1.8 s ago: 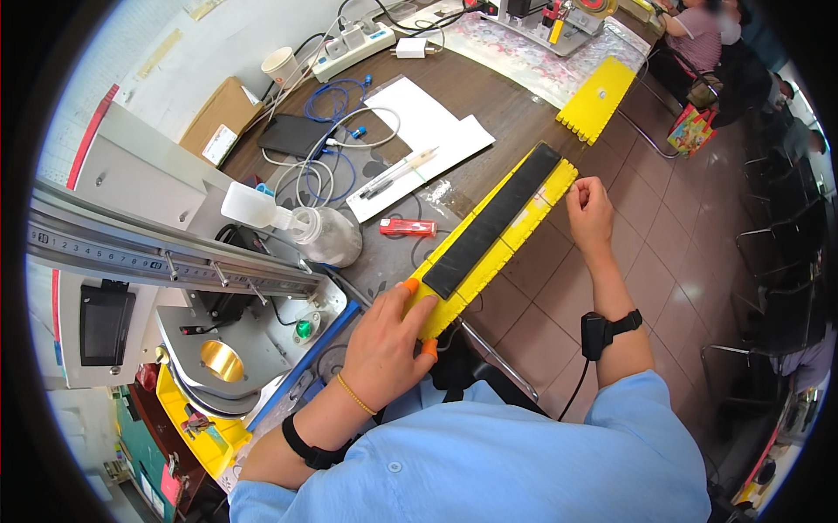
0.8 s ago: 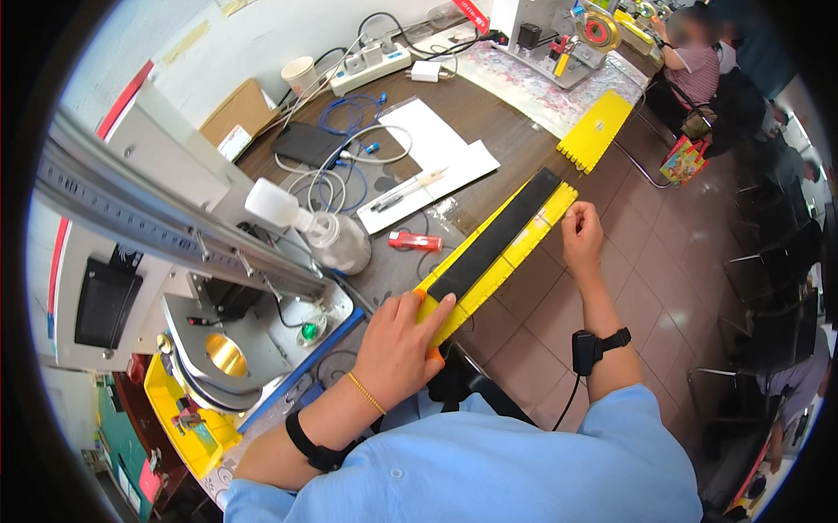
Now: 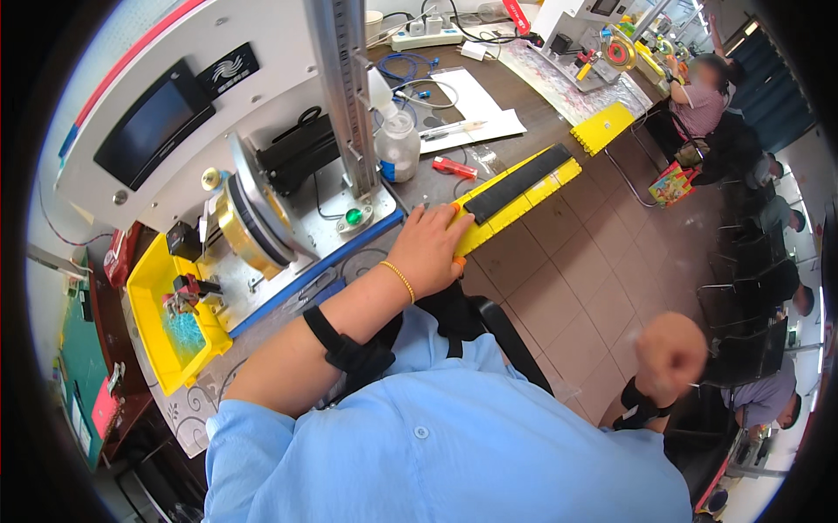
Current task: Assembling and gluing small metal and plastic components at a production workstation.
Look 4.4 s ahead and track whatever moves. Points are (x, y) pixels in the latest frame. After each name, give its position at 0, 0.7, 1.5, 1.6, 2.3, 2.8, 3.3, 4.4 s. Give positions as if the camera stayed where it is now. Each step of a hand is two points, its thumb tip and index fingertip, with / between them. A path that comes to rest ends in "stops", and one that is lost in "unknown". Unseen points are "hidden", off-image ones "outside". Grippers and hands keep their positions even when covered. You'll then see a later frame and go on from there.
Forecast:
left hand: (458, 258)/(468, 218) (392, 121)/(429, 131) (384, 222)/(404, 235) (384, 225)/(403, 240) (240, 253)/(256, 235) (248, 247)/(249, 236) (222, 256)/(222, 246) (218, 258)/(219, 245)
right hand: (651, 368)/(653, 365) (413, 53)/(412, 60) (398, 146)/(393, 149) (395, 164)/(388, 167) (288, 214)/(284, 209) (256, 213)/(255, 215) (560, 223)/(541, 233) (555, 250)/(549, 252)

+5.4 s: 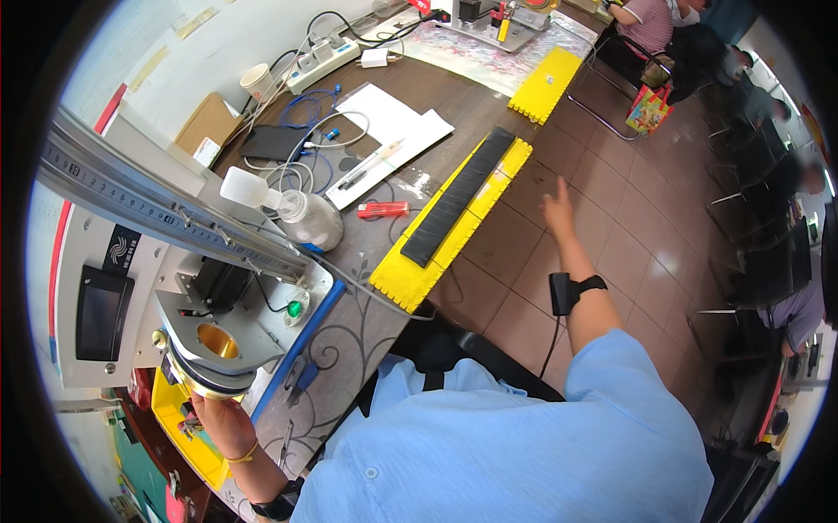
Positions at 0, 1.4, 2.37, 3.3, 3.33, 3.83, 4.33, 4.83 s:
left hand: (207, 379)/(201, 365) (210, 410)/(203, 398) (222, 433)/(213, 430) (205, 381)/(208, 362) (206, 380)/(210, 362) (221, 387)/(226, 368) (217, 388)/(221, 377) (200, 399)/(203, 385)
right hand: (545, 197)/(559, 176) (229, 478)/(201, 466) (197, 406)/(190, 404) (173, 314)/(176, 297) (168, 325)/(168, 308) (187, 388)/(180, 386) (219, 399)/(187, 383) (192, 393)/(184, 392)

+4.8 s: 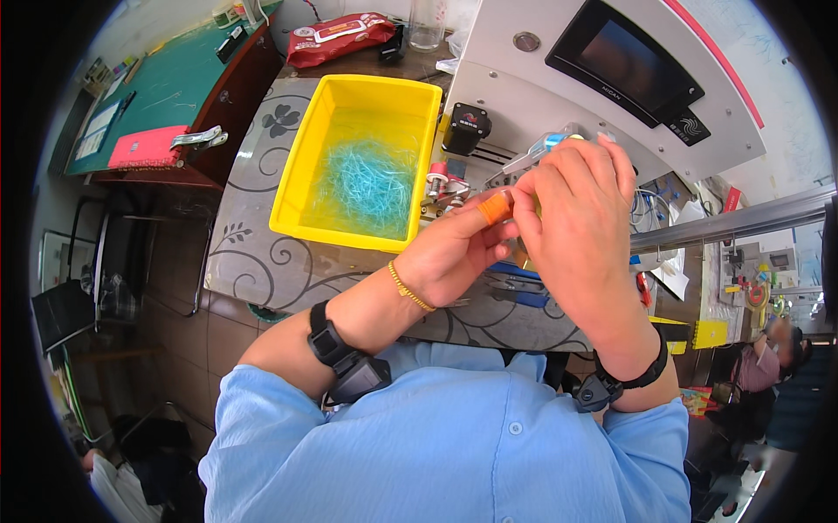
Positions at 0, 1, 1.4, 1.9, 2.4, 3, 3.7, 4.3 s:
left hand: (492, 194)/(513, 196) (425, 211)/(424, 207) (405, 206)/(405, 208) (372, 188)/(373, 161) (365, 186)/(366, 161) (369, 188)/(378, 178) (369, 192)/(377, 177) (384, 191)/(391, 177)
right hand: (529, 197)/(537, 189) (544, 325)/(551, 324) (536, 322)/(545, 323) stops

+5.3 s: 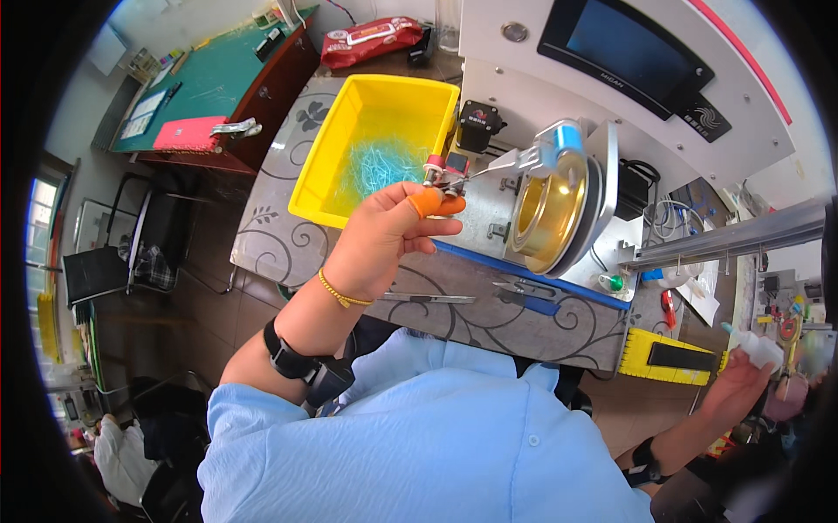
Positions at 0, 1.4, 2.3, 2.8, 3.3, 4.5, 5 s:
translucent plastic glue bottle: (758, 349) (557, 108) (561, 154) (581, 162) (580, 156) (711, 259) (711, 259)
left hand: (426, 194)/(433, 196) (463, 240)/(466, 224) (467, 241)/(464, 226) (466, 242)/(465, 227) (466, 242)/(464, 227) (414, 218)/(408, 213) (432, 211)/(426, 205)
right hand: (768, 364)/(767, 336) (576, 110)/(573, 98) (579, 171)/(605, 130) (589, 178)/(620, 145) (586, 171)/(620, 138) (780, 446)/(800, 381) unknown

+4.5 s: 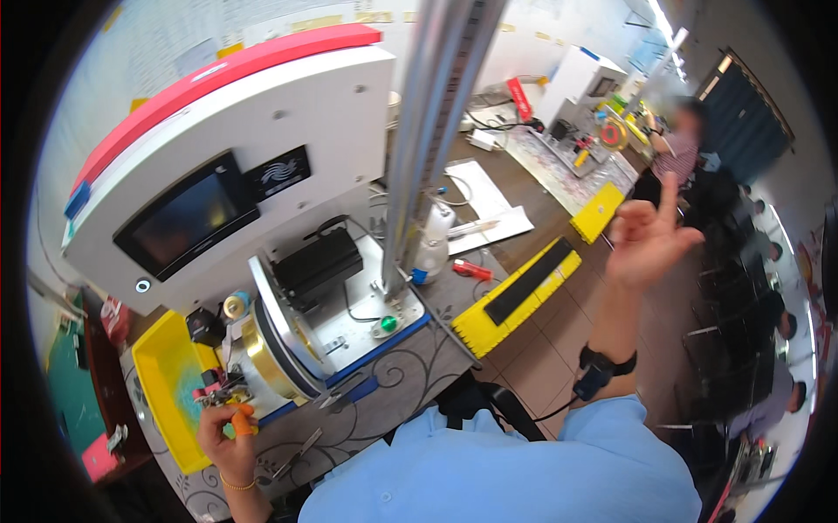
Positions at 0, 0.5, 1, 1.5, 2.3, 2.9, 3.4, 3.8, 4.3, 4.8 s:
slim metal utility knife: (301, 451) (301, 451) (301, 451) (287, 465) (652, 278) (313, 424) (270, 424) (267, 419) (276, 426) (275, 432)
left hand: (238, 413)/(232, 413) (241, 399)/(234, 400) (244, 399)/(241, 396) (200, 387)/(199, 383) (229, 374)/(224, 373) (239, 364)/(239, 358) (224, 354)/(226, 351) unknown
right hand: (697, 242)/(657, 173) (753, 275)/(719, 209) (368, 441)/(350, 426) (305, 449)/(303, 441) (709, 293)/(659, 198) (340, 434)/(318, 411) (286, 415)/(254, 409) (285, 410)/(250, 408) (287, 416)/(254, 410) (287, 425)/(252, 422)

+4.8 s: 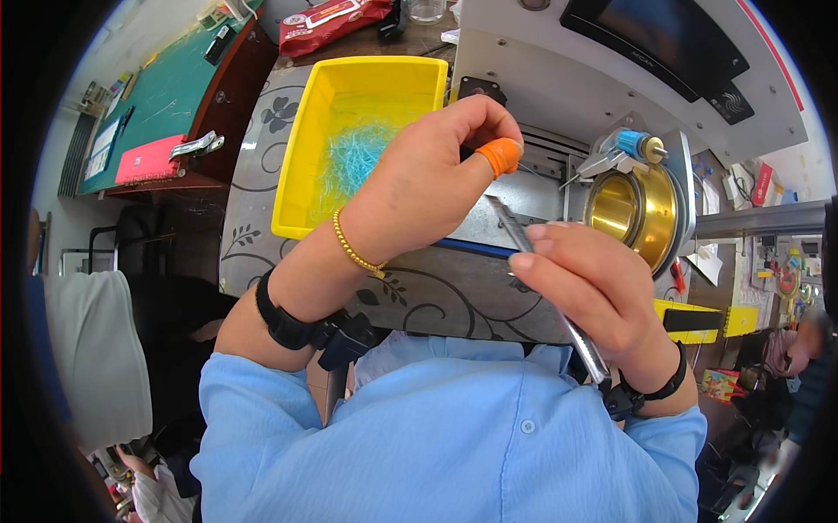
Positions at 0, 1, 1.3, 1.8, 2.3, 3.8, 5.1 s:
slim metal utility knife: (550, 290) (483, 265) (461, 272) stops
left hand: (511, 154)/(511, 150) (397, 108)/(399, 104) (326, 137)/(339, 124) (358, 160)/(341, 110) (442, 221)/(465, 151) (708, 257)/(702, 232) (657, 290)/(650, 300)
right hand: (541, 286)/(526, 258) (486, 293)/(487, 266) (494, 264)/(498, 221) (529, 208)/(540, 173) (503, 195)/(507, 184) (750, 241)/(743, 226) (719, 247)/(710, 237)

